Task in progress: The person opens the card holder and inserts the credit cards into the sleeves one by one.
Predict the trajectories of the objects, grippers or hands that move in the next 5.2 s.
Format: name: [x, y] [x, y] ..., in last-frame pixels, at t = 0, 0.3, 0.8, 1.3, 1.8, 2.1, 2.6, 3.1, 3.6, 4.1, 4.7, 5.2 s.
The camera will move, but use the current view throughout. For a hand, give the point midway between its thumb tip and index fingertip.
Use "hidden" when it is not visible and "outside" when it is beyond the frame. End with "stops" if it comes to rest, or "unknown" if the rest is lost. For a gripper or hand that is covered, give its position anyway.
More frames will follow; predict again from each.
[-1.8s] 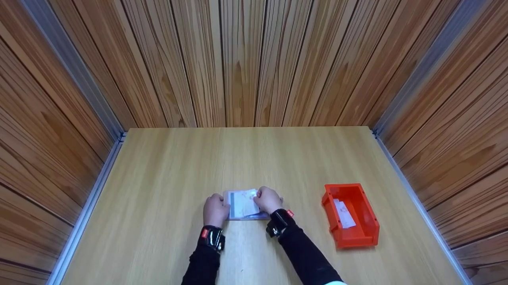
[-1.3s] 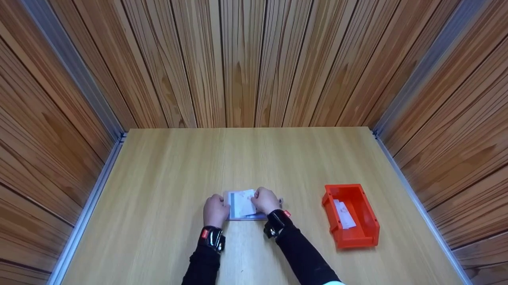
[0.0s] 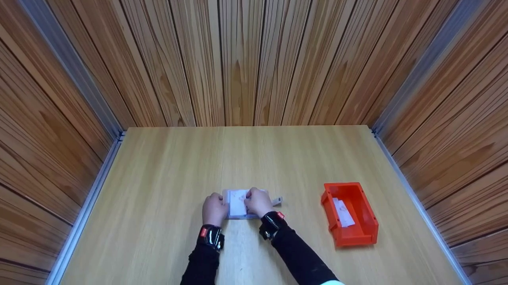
right hand: [251, 200] [249, 199] [247, 199] [247, 200] [249, 199] [255, 195] [262, 190] [273, 184] [284, 179] [299, 178] [324, 178] [339, 185]

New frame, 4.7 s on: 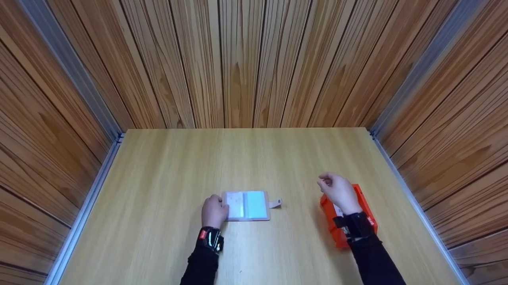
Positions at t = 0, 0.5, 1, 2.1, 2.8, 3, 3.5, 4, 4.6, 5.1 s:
right hand: [323, 180] [338, 187] [343, 199] [342, 209] [343, 208] [343, 208] [343, 210] [338, 210] [343, 209] [346, 211]

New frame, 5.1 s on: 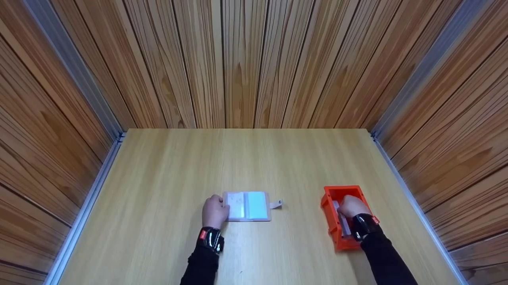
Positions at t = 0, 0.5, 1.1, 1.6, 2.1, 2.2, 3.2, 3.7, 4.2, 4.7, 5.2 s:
white patterned credit card: [344, 219] [345, 222] [346, 220] [349, 212] [350, 202] [350, 201] [320, 194] [309, 192] [297, 191] [285, 194] [273, 198]
right hand: [347, 212] [346, 212] [348, 210] [357, 202] [358, 192] [358, 191] [330, 183] [317, 181] [306, 181] [294, 183] [282, 187]

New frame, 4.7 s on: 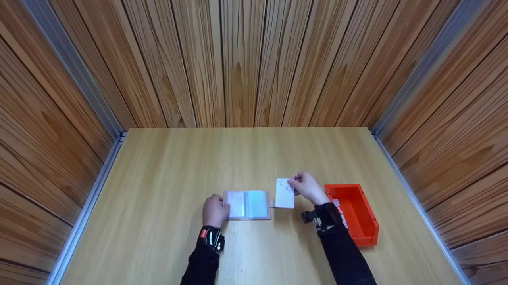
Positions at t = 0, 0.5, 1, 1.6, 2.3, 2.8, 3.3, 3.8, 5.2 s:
white patterned credit card: [285, 193] [273, 196] [267, 198] [261, 200] [253, 202] [252, 202] [249, 203] [245, 203] [239, 204]
left hand: [229, 204] [229, 204] [229, 203] [239, 195] [251, 195] [251, 198] [248, 200] [243, 198] [238, 199]
right hand: [294, 182] [282, 186] [275, 187] [268, 189] [262, 190] [260, 191] [263, 190] [270, 196] [271, 203]

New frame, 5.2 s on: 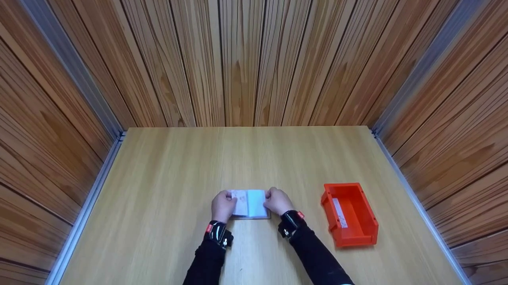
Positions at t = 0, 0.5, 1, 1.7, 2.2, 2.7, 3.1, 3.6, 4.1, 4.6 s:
white patterned credit card: [239, 203] [240, 203] [241, 202] [241, 202] [242, 202] [244, 202] [247, 203] [248, 202] [254, 203] [255, 203]
left hand: [238, 198] [239, 198] [239, 198] [240, 199] [241, 199] [243, 200] [245, 199] [246, 199] [249, 199] [250, 200]

